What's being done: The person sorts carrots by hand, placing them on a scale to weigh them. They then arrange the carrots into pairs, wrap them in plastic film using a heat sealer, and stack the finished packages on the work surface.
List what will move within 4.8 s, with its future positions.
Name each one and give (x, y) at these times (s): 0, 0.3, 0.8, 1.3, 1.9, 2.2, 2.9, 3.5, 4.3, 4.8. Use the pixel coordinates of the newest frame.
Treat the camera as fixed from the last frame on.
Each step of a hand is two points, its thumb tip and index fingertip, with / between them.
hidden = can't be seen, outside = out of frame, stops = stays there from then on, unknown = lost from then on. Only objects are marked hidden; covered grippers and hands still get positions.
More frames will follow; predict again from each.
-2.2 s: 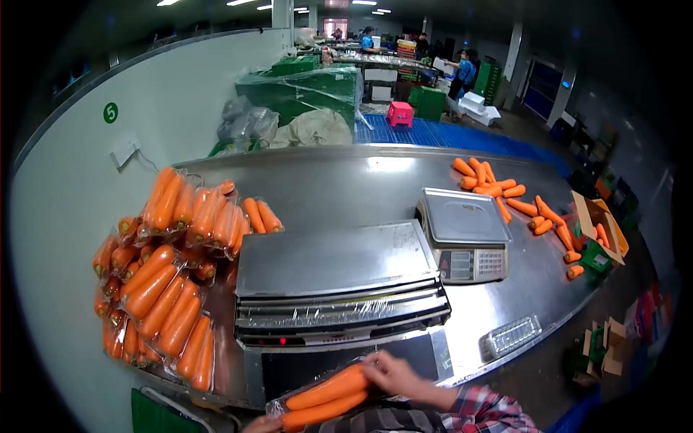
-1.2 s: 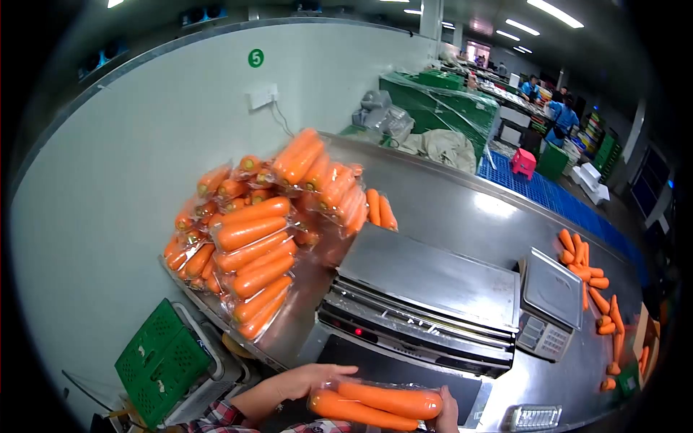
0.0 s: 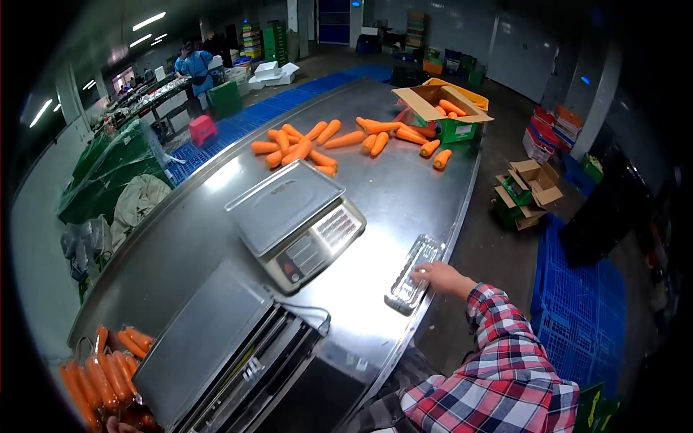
stack of clear plastic trays: (415, 274) (408, 266) (401, 280) (412, 268) hidden hidden hidden hidden hidden hidden
thick carrot: hidden hidden hidden hidden hidden (304, 167) (304, 167) (323, 190) hidden hidden
pointed carrot: hidden hidden hidden hidden hidden hidden (323, 134) (328, 165) hidden hidden
slim carrot: hidden hidden hidden hidden hidden hidden (311, 112) (313, 121) (337, 120) (348, 120)
left hand: (112, 423)/(124, 416) (373, 304)/(364, 296) (400, 296)/(395, 295) (404, 216)/(393, 210) (396, 214)/(393, 210) (401, 222)/(396, 217) (370, 146)/(363, 137) (314, 151)/(294, 150) (365, 135)/(352, 128) (368, 134)/(360, 128)
right hand: (428, 283)/(416, 278) (421, 280)/(420, 276) (413, 212)/(405, 214) (346, 98)/(342, 96) (277, 145)/(275, 141) (288, 149)/(284, 143) (345, 136)/(344, 136) (318, 130)/(313, 123) (332, 119)/(332, 109) (356, 119)/(352, 110)

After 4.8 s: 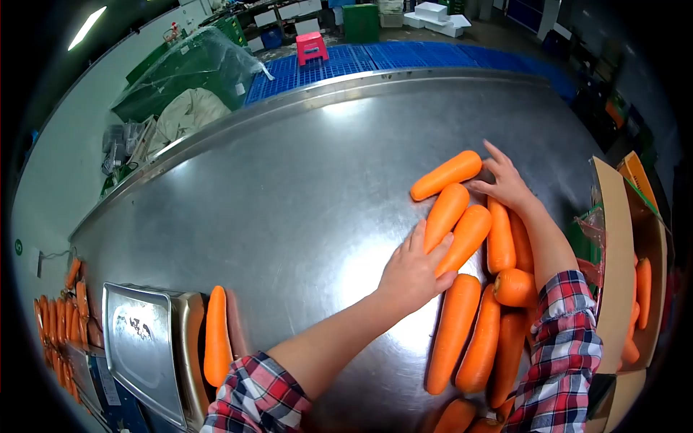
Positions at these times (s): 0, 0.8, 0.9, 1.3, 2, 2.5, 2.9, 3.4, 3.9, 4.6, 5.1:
clear plastic tray: hidden hidden hidden hidden hidden hidden hidden (121, 419) hidden (142, 385) (125, 384)
long carrot: (444, 216) (434, 218) (432, 236) (372, 392) outside outside outside outside outside (139, 378) (128, 387)
thick carrot: hidden hidden hidden hidden (443, 428) (443, 428) (443, 428) (443, 428) (443, 428) outside outside
long carrot: (463, 240) (453, 247) (452, 266) (395, 418) outside stops
slim carrot: (446, 175) (466, 179) (466, 198) (417, 340) (387, 401) stops
left hand: (451, 276)/(449, 236) (440, 283)/(441, 245) (434, 305)/(439, 269) outside/(375, 417) outside outside outside (117, 422)/(113, 423) unknown
right hand: (471, 182)/(479, 149) (482, 201)/(480, 185) (481, 227)/(477, 205) (434, 370)/(445, 323) outside outside unknown

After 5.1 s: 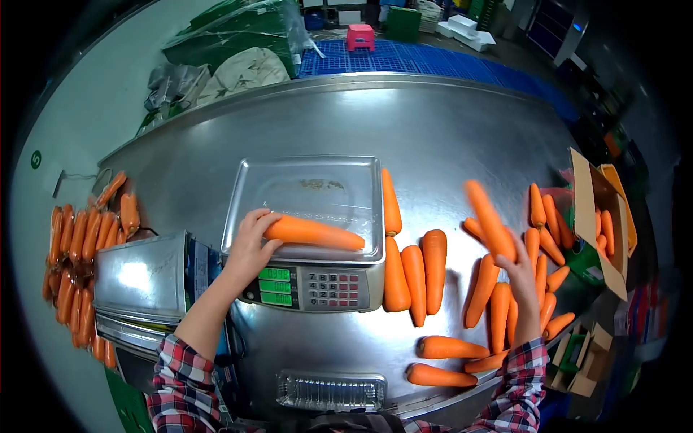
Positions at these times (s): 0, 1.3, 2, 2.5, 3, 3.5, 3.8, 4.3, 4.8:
clear plastic tray: (314, 227) (283, 239) (302, 233) (154, 275) (116, 292) stops
long carrot: (312, 233) (278, 239) (292, 237) (147, 280) (112, 296) stops
thick carrot: (489, 221) (297, 226) (314, 218) (155, 261) (110, 283) stops
left hand: (279, 244)/(277, 216) (228, 230)/(232, 209) (267, 219)/(264, 197) (113, 272)/(123, 246) (92, 297)/(92, 288) (102, 323)/(100, 323) (79, 320)/(79, 325) (95, 261)/(99, 258) (97, 273)/(101, 279)
right hand: (495, 257)/(502, 231) (404, 234)/(397, 211) (365, 242)/(365, 237) (189, 290)/(194, 270) (134, 315)/(141, 311) (143, 334)/(155, 339) (126, 355)/(134, 361) (125, 262)/(129, 260) (129, 278)/(137, 276)

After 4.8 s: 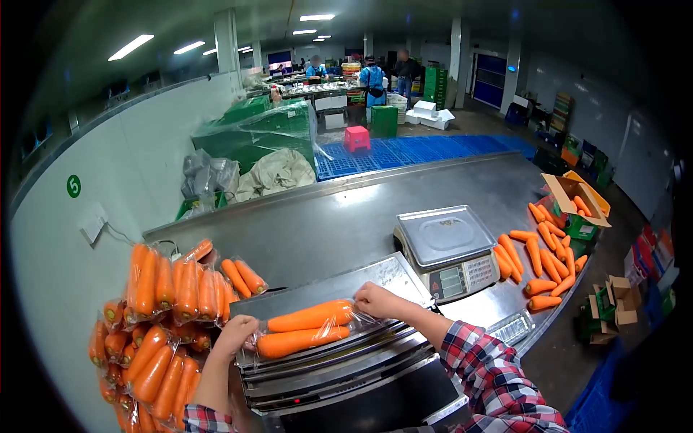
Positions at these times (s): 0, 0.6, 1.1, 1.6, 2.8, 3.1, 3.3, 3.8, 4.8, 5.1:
clear plastic tray: (307, 330) (334, 415) outside outside outside outside outside (116, 307) hidden hidden
long carrot: (302, 341) (331, 428) outside outside outside outside outside (108, 308) hidden hidden
thick carrot: (312, 316) (342, 404) outside outside outside outside outside (124, 306) hidden hidden
left hand: (255, 321)/(257, 330) (271, 415)/(275, 425) outside outside outside/(416, 431) outside outside (105, 333)/(114, 327) (467, 323)/(460, 330) (499, 357)/(502, 341)
right hand: (353, 298)/(355, 298) (393, 390)/(394, 388) (391, 395)/(396, 390) (395, 390)/(398, 388) outside (420, 402)/(405, 415) (413, 397)/(400, 413) (399, 404)/(389, 408) (519, 327)/(514, 322) (535, 285)/(531, 285)

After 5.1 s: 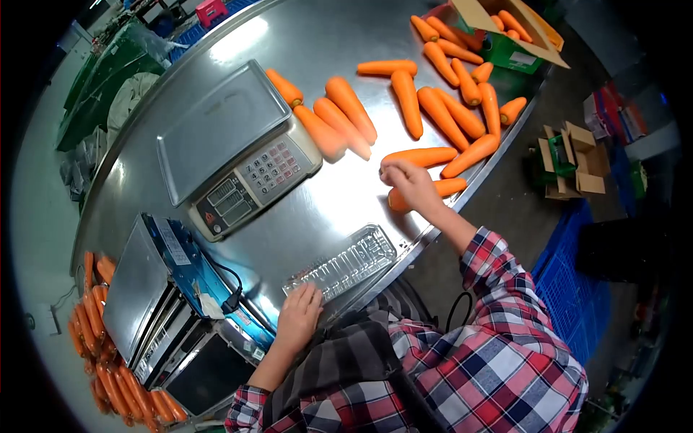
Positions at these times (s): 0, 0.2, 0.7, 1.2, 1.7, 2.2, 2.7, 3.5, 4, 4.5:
clear plastic tray: hidden hidden (273, 191) (257, 148) (307, 264) (315, 271) (326, 265) (324, 265) (311, 244) (326, 238)
large thick carrot: (351, 108) (351, 108) (350, 104) (340, 84) (251, 112) (250, 115) (261, 104) (366, 91) (494, 45) outside
left hand: (322, 311)/(320, 290) (320, 310)/(317, 295) (255, 248)/(256, 234) (233, 188)/(239, 169) (298, 294)/(303, 281) (302, 300)/(280, 286) (293, 297)/(278, 298) (276, 306)/(270, 304) (265, 286)/(266, 281) (285, 271)/(291, 272)
right hand: (386, 176)/(380, 172) (391, 173)/(384, 173) (368, 120)/(375, 109) (349, 91)/(349, 91) (280, 113)/(280, 90) (350, 127)/(353, 111) (293, 115)/(300, 123) (407, 117)/(401, 132) (498, 58)/(495, 75) (445, 55)/(446, 53)

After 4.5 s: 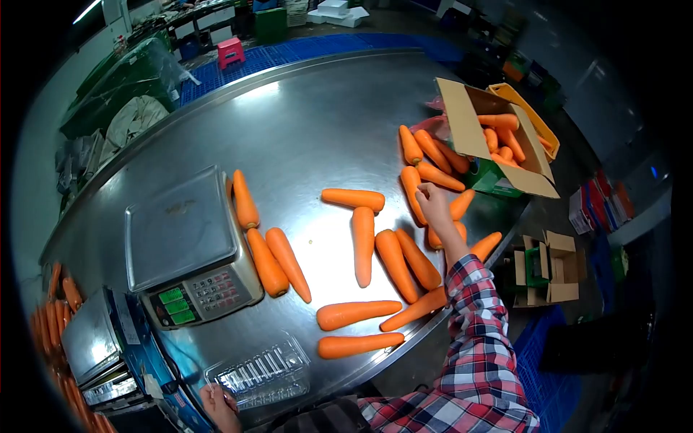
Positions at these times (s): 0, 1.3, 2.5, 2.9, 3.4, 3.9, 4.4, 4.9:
clear plastic tray: (256, 368) (189, 291) (175, 233) (182, 250) (179, 253) (169, 252) (164, 255) (97, 344)
tapered carrot: (245, 200) (248, 189) (152, 226) (176, 250) (174, 256) (157, 261) (153, 267) (90, 352)
thick carrot: (266, 262) (266, 262) (266, 262) (262, 257) (258, 233) (171, 240) (167, 219) (179, 231)
left hand: (215, 386)/(220, 388) (152, 310)/(152, 308) (156, 255)/(142, 241) (167, 272)/(156, 244) (161, 275)/(153, 247) (145, 275)/(138, 255) (149, 290)/(137, 268) (94, 378)/(73, 361)
right hand: (419, 191)/(421, 187) (270, 217)/(260, 208) (268, 268)/(281, 258) (262, 288)/(282, 265) (286, 248)/(276, 228) (206, 225)/(209, 206) (180, 230)/(182, 203) (229, 219)/(233, 197)

